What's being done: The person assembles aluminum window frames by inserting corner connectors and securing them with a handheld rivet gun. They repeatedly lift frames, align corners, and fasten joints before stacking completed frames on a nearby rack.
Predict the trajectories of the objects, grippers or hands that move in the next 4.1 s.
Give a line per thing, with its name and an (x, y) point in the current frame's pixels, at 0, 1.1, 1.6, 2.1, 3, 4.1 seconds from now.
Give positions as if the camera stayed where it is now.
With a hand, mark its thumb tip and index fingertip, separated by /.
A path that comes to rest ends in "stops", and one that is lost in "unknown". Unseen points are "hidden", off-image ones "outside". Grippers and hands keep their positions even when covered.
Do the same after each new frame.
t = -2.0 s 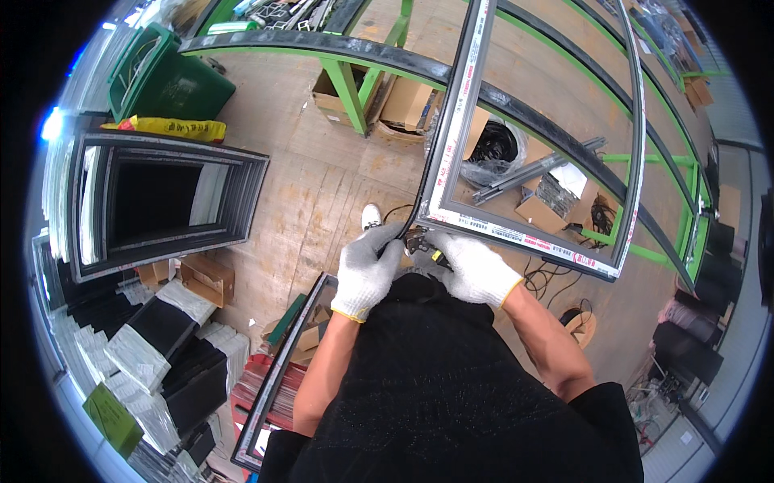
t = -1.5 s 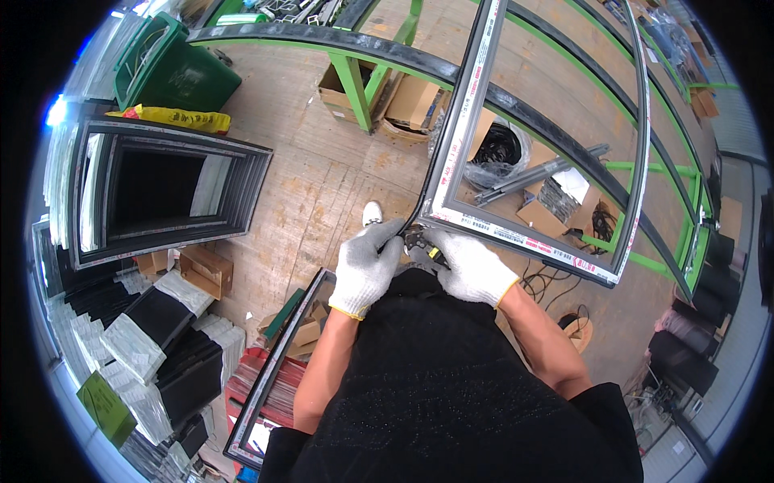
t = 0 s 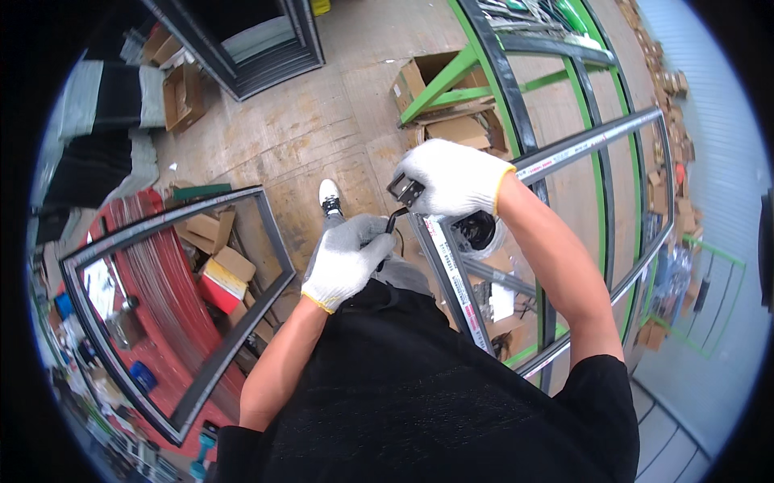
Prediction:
gray aluminum window frame with printed tape: (568, 242) (568, 242) (568, 242) (568, 242) (568, 242) (575, 263)
yellow-handled cutting pliers: (409, 191) (405, 189) (417, 163) (448, 164) (459, 157) (361, 245)
black rubber sealing strip: (394, 217) (415, 210) (421, 200) (426, 193) (422, 194) (397, 236)
left hand: (388, 236)/(384, 231) (421, 218)/(415, 226) (413, 210)/(409, 209) (415, 200)/(411, 199) (419, 189)/(406, 188) (398, 220)/(393, 219)
right hand: (419, 197)/(408, 180) (426, 200)/(425, 183) (435, 193)/(433, 176) (466, 187)/(460, 168) (468, 174)/(473, 154) (397, 240)/(395, 237)

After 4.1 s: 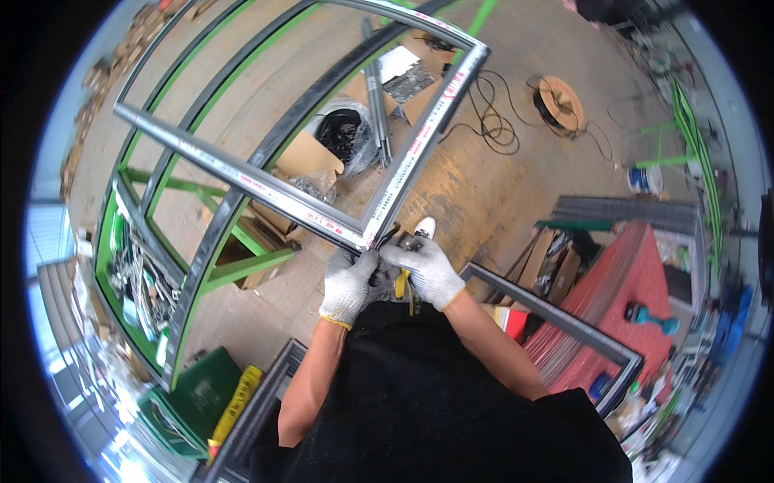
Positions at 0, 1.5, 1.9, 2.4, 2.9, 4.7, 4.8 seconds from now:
gray aluminum window frame with printed tape: (296, 103) (298, 117) (286, 125) (300, 131) stops
yellow-handled cutting pliers: (405, 275) (419, 237) (438, 270) (424, 245) (421, 228) (447, 252) (454, 249)
black rubber sealing strip: (385, 239) (399, 206) (385, 215) (392, 218) (393, 216) (399, 218) (399, 219)
left hand: (371, 251)/(372, 252) (312, 299)/(312, 297) (291, 315)/(295, 298) (375, 228)/(385, 204) (379, 211)/(394, 195) (363, 225)/(384, 207) (367, 227)/(388, 210)
right hand: (385, 251)/(385, 248) (401, 213)/(403, 208) (428, 278)/(415, 264) (434, 271)/(417, 239) (427, 246)/(415, 222) (449, 247)/(422, 239) (457, 251)/(436, 241)

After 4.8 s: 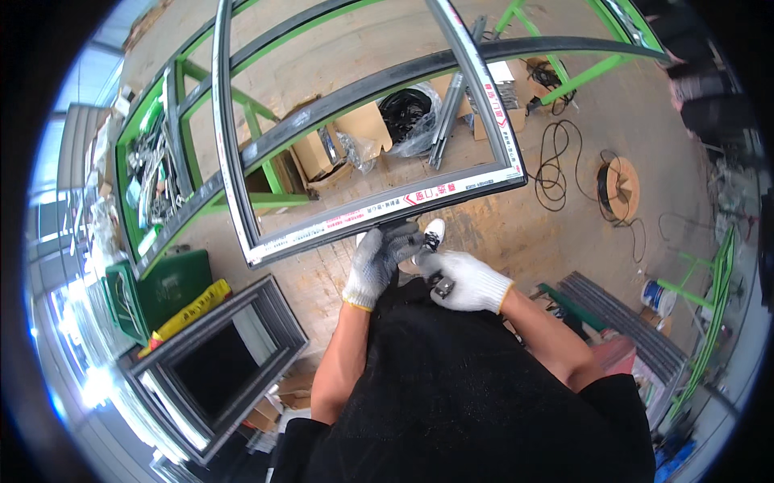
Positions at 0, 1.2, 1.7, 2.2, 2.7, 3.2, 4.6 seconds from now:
gray aluminum window frame with printed tape: (354, 99) (329, 76) (330, 73) (328, 64) (339, 55) (371, 25) (429, 436)
yellow-handled cutting pliers: (440, 285) (389, 240) (402, 263) (405, 273) (469, 37) outside outside
black rubber sealing strip: (405, 232) hidden (413, 222) (353, 258) (339, 215) (413, 178) (531, 316)
left hand: (369, 227)/(400, 216) (434, 202)/(420, 184) (410, 180)/(411, 160) (285, 254)/(284, 271) (258, 205)/(247, 215) (283, 192)/(282, 210) (572, 374)/(592, 379)
right hand: (441, 288)/(428, 269) (375, 218)/(384, 218) (389, 249)/(394, 245) (375, 271)/(375, 235) (458, 46)/(476, 47) (485, 4)/(501, 4) outside

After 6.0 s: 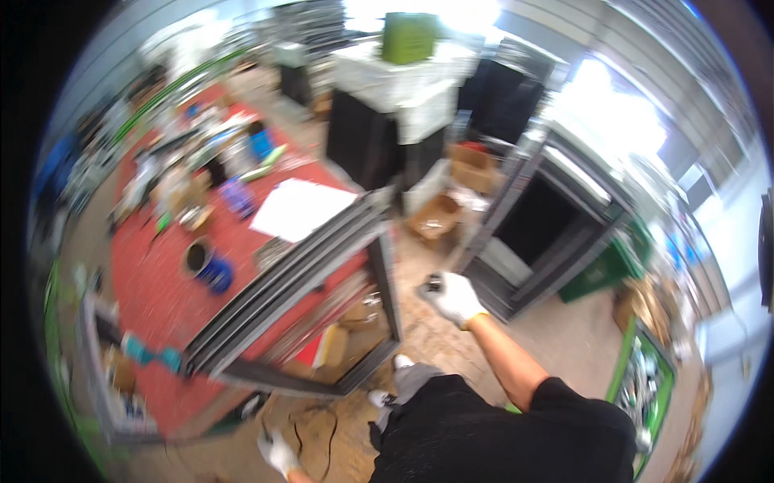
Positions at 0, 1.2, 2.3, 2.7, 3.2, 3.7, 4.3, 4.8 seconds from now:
gray aluminum window frame with printed tape: (544, 223) (541, 223) (530, 293) (502, 423) (398, 308) outside outside outside
yellow-handled cutting pliers: (434, 284) hidden (544, 295) (649, 360) (709, 127) (414, 86) (246, 423) outside
black rubber sealing strip: (314, 423) (401, 439) (383, 475) (382, 473) outside outside outside outside
left hand: (270, 427)/(262, 430) (436, 393)/(425, 402) (448, 423)/(444, 425) (448, 409)/(461, 404) (410, 435)/(426, 422) outside (509, 480)/(508, 475) (571, 457)/(555, 453)
right hand: (417, 290)/(432, 291) (572, 173)/(572, 177) (552, 294)/(543, 280) (616, 374)/(621, 387) (685, 136)/(680, 103) (393, 113)/(382, 111) (264, 435)/(259, 433) outside

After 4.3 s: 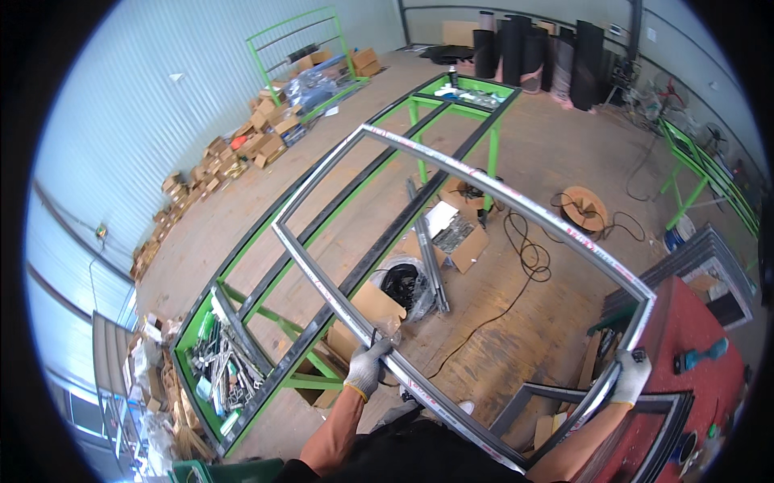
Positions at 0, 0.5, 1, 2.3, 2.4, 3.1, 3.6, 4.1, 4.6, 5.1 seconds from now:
gray aluminum window frame with printed tape: (466, 284) (376, 271) (330, 263) (337, 267) (337, 267) (337, 267) (337, 267) (337, 267) (337, 267) (346, 264)
yellow-handled cutting pliers: (637, 356) (539, 293) (447, 326) (483, 281) (488, 272) (498, 247) (482, 274) (489, 272) (439, 318) (485, 272)
black rubber sealing strip: (484, 324) (406, 341) (283, 374) (436, 323) (436, 322) (451, 298) (453, 300) (445, 297) (464, 297) (446, 292)
left hand: (388, 339)/(387, 344) (316, 351)/(334, 360) (267, 377)/(290, 388) (391, 348)/(389, 348) (391, 348)/(389, 348) (398, 345)/(397, 350) (368, 362)/(375, 362) (403, 327)/(410, 328) (413, 320)/(416, 321) (400, 328)/(405, 331)
right hand: (623, 352)/(625, 351) (522, 290)/(526, 289) (435, 294)/(443, 295) (489, 293)/(485, 284) (493, 285)/(489, 276) (499, 261)/(499, 252) (487, 281)/(488, 273) (473, 280)/(481, 282) (420, 308)/(424, 307) (468, 257)/(469, 264)

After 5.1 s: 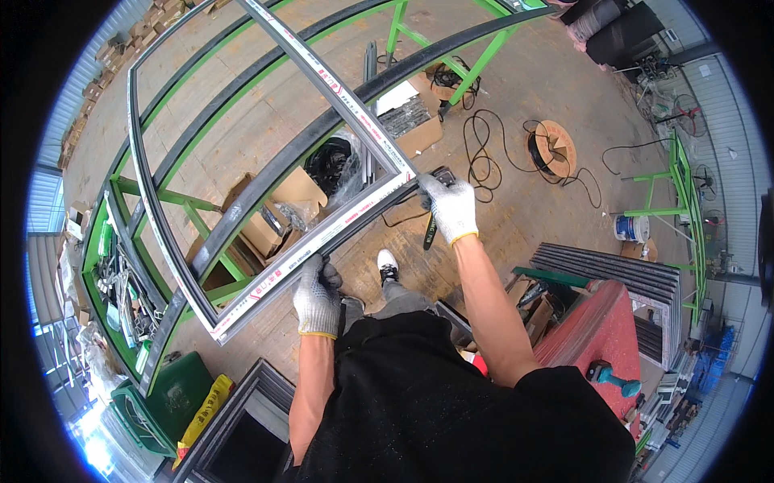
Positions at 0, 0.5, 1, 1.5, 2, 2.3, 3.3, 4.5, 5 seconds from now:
gray aluminum window frame with printed tape: (254, 157) (254, 158) (214, 199) (192, 200) (205, 181) (244, 144) (257, 139) stops
yellow-handled cutting pliers: (437, 203) (422, 215) (419, 234) (280, 171) (293, 210) (315, 230) (324, 333) (328, 309) (292, 319)
black rubber sealing strip: (381, 215) (375, 226) (347, 306) (341, 299) (357, 312) (346, 317) (272, 338) (283, 321) (272, 325)
left hand: (313, 253)/(320, 256) (305, 262)/(309, 261) (236, 334)/(242, 336) (307, 335)/(311, 322) (290, 360)/(301, 353) (259, 359)/(272, 358) (245, 358)/(246, 346) (272, 340)/(273, 326) (264, 347)/(262, 333)
right hand: (421, 178)/(420, 185) (411, 190)/(415, 192) (405, 253)/(402, 244) (284, 178)/(263, 170) (305, 207)/(282, 202) (318, 235)/(297, 223) (333, 359)/(305, 340) (346, 329)/(332, 306) (312, 325)/(286, 310)

